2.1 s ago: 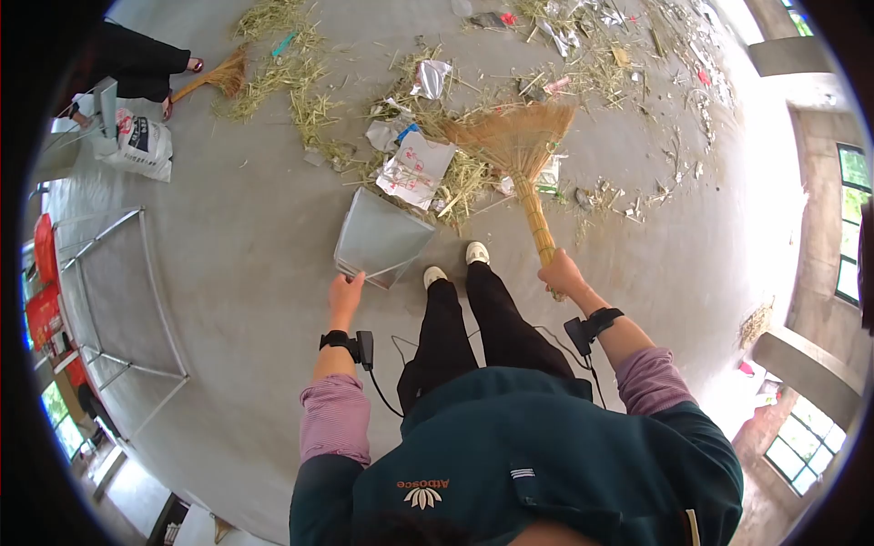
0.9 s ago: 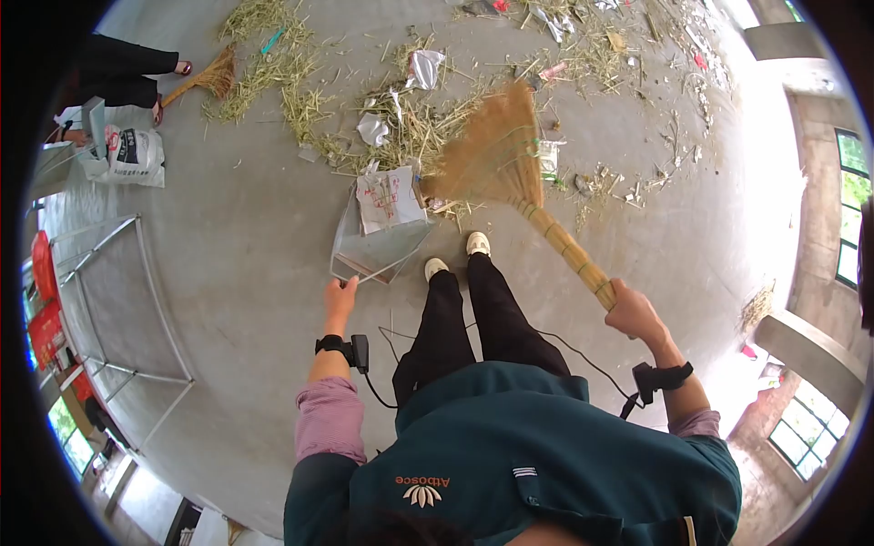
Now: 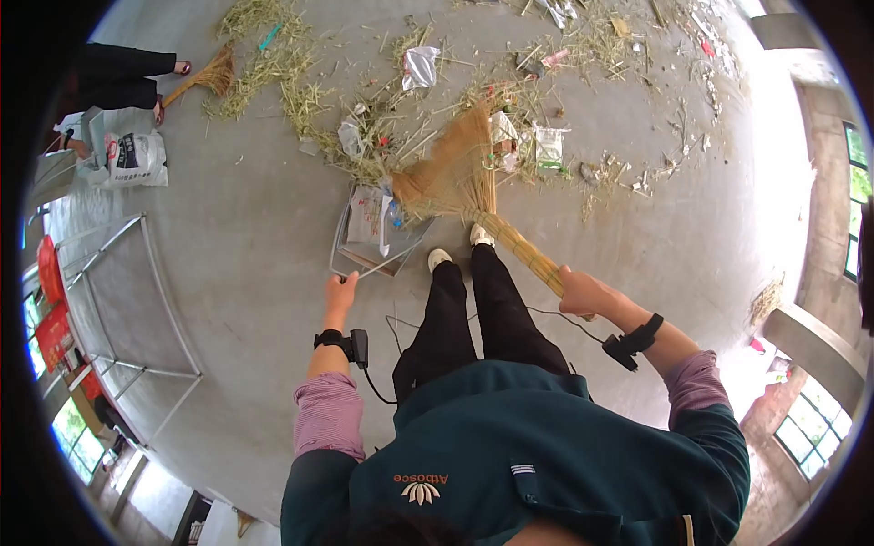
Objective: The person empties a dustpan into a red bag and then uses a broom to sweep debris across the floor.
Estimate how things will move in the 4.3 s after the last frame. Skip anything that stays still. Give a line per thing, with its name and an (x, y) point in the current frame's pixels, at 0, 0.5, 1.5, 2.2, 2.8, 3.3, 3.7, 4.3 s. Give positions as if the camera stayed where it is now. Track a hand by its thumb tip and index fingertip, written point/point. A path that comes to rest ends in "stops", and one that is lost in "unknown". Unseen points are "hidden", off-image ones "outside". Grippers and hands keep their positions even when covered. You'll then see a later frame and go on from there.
straw broom: (475, 205) (497, 214) (453, 237) (469, 237) (541, 239) (509, 259) (464, 259) (444, 258)
metal dustpan with wire handle: (378, 229) (373, 236) (365, 244) (379, 256) (377, 248) (374, 255) (362, 255) (360, 254)
white paper with red print: (367, 216) (367, 231) (353, 240) (374, 260) (377, 249) (373, 259) (356, 261) (350, 261)
right hand: (567, 301)/(569, 282) (601, 314)/(601, 299) (554, 330)/(557, 310) (585, 339)/(585, 320) (606, 365)/(612, 357) (553, 354)/(561, 356) (544, 353)/(553, 343) (544, 359)/(552, 345)

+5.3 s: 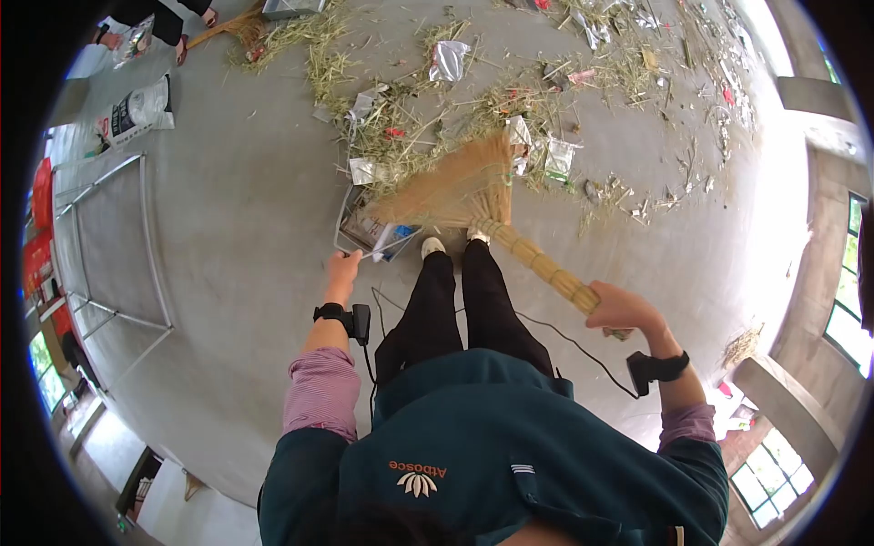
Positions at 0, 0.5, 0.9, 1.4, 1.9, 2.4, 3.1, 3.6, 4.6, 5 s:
straw broom: (485, 218) (463, 170) (436, 226) (444, 200) (416, 123) (400, 172) (424, 230) (427, 232) (442, 217) (415, 245)
metal dustpan with wire handle: (377, 225) (369, 229) (363, 237) (362, 240) (351, 248) (345, 249) (356, 253) (362, 260) stops
white paper with red print: (371, 229) (376, 236) (381, 257) (379, 251) (370, 260) (362, 259) (376, 268) (381, 269) (379, 284) (379, 277)
left hand: (359, 251)/(354, 260) (359, 254)/(353, 262) (355, 258)/(350, 266) (354, 261)/(350, 267) (346, 273)/(344, 283) (341, 269)/(338, 280) (351, 273)/(349, 283) (361, 278)/(357, 287) (355, 295)/(354, 298) (365, 291)/(363, 297)
right hand: (591, 322)/(593, 306) (527, 259)/(535, 242) (548, 298)/(548, 272) (575, 275)/(576, 255) (474, 201)/(485, 192) (493, 227)/(492, 206) (555, 301)/(557, 281) (514, 315)/(519, 293) (558, 321)/(565, 304) (524, 311)/(526, 288)

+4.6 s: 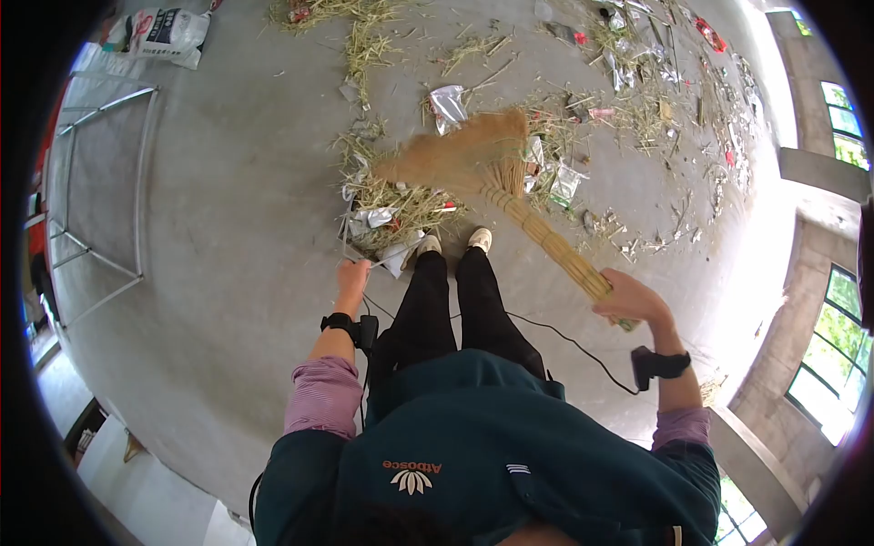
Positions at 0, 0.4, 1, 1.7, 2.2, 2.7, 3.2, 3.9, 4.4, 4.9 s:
straw broom: (498, 191) (457, 217) (481, 214) (597, 265) (666, 362) (667, 418) (651, 451) (606, 501) (609, 512) (603, 521)
metal dustpan with wire handle: (384, 235) (383, 230) (377, 227) (427, 219) (531, 263) (633, 281) (691, 315) (689, 376) (675, 414) (672, 437)
left hand: (368, 263)/(365, 267) (383, 260)/(378, 266) (367, 248)/(360, 264) (383, 243)/(376, 250) (485, 257)/(470, 266) (647, 244)/(635, 249) (719, 287)/(715, 286) (732, 356)/(733, 356) (710, 400)/(712, 400) (701, 428)/(704, 426)
right hand: (598, 307)/(601, 294) (558, 299)/(560, 278) (579, 318)/(584, 306) (607, 368)/(607, 365) (639, 413)/(635, 413) (650, 432)/(646, 432) (636, 461)/(632, 458) (602, 502)/(602, 500) (604, 516)/(605, 513) (612, 512)/(611, 511)

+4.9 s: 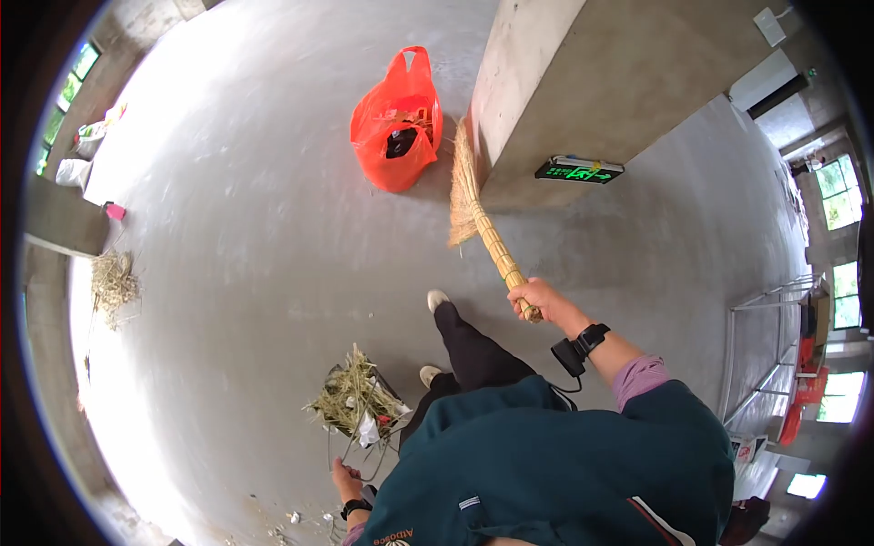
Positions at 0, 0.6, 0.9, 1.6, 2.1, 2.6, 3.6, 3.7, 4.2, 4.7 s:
straw broom: (479, 218) (463, 81) (460, 61) (459, 163) (433, 201) (424, 185) (451, 255) (469, 295) (522, 369) (407, 296)
metal dustpan with wire handle: (361, 403) (323, 320) (330, 287) (316, 262) (285, 278) (302, 297) (319, 315) (317, 315) (313, 320) (311, 329)
left hand: (335, 456)/(342, 467) (274, 392)/(278, 401) (270, 364)/(274, 374) (260, 311)/(259, 320) (250, 314)/(248, 324) (249, 338)/(247, 347) (257, 349)/(254, 357) (256, 347)/(253, 355) (249, 352)/(247, 362) (270, 364)/(269, 371)
right hand: (512, 297)/(515, 296) (473, 144)/(476, 144) (462, 101)/(463, 104) (472, 232)/(477, 243) (446, 280)/(447, 295) (424, 244)/(420, 259) (472, 316)/(466, 325) (489, 357)/(480, 366) (529, 419)/(523, 427) (444, 374)/(445, 377)

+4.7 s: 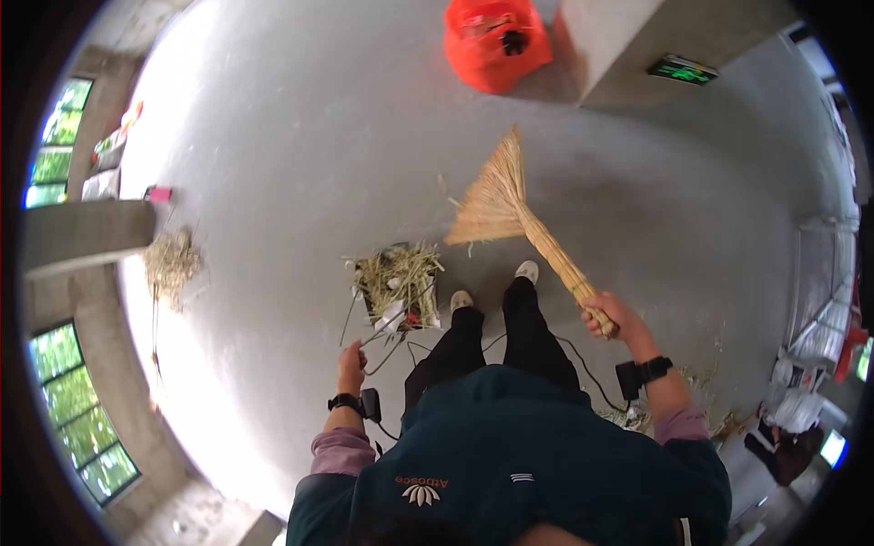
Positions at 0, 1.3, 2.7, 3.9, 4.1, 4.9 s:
straw broom: (523, 216) (607, 292) (395, 98) (486, 182) (500, 171) (514, 156)
metal dustpan with wire handle: (397, 288) (392, 314) (417, 275) stops
left hand: (357, 341)/(357, 349) (362, 351)/(360, 349) (231, 390)/(226, 342) (159, 85)/(234, 28) (151, 25)/outside unknown
right hand: (586, 301)/(585, 304) (623, 328)/(618, 335) (459, 132)/(460, 143) (527, 247)/(512, 258) (527, 239)/(510, 247) (544, 234)/(535, 244)

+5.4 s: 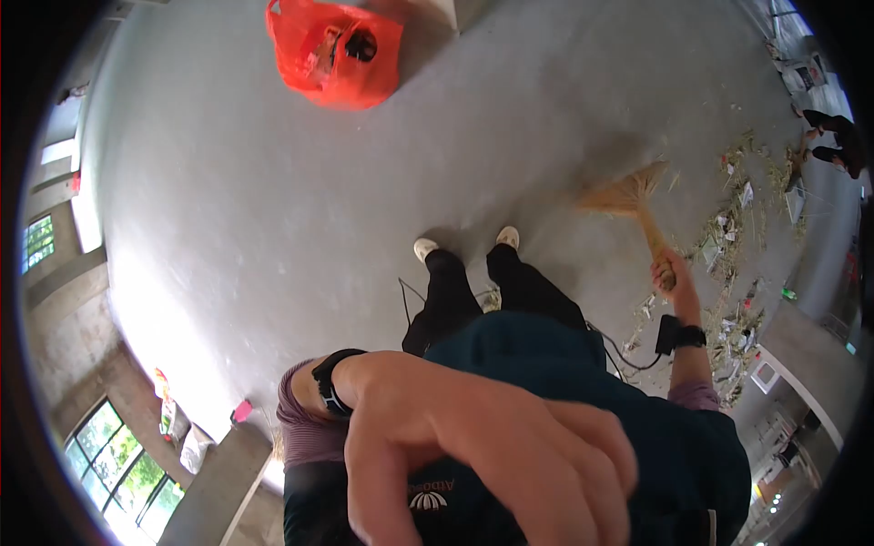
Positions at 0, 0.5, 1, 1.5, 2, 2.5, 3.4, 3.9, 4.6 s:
straw broom: (642, 209) (560, 126) (440, 89) (538, 56) (694, 145) (726, 132) outside (689, 37) (764, 127)
left hand: outside (369, 277)/(377, 272) (378, 238)/(380, 240) (370, 177)/(370, 181) (457, 144)/(453, 149) (477, 157)/(471, 160) (481, 50)/(476, 59) (534, 19)/(525, 26) (591, 12)/(582, 16)
right hand: (662, 251)/(657, 260) (592, 203)/(587, 202) (476, 111)/(477, 118) (590, 97)/(579, 105) (720, 195)/(710, 197) (734, 176)/(729, 179) outside (722, 80)/(713, 80) (767, 152)/(763, 153)

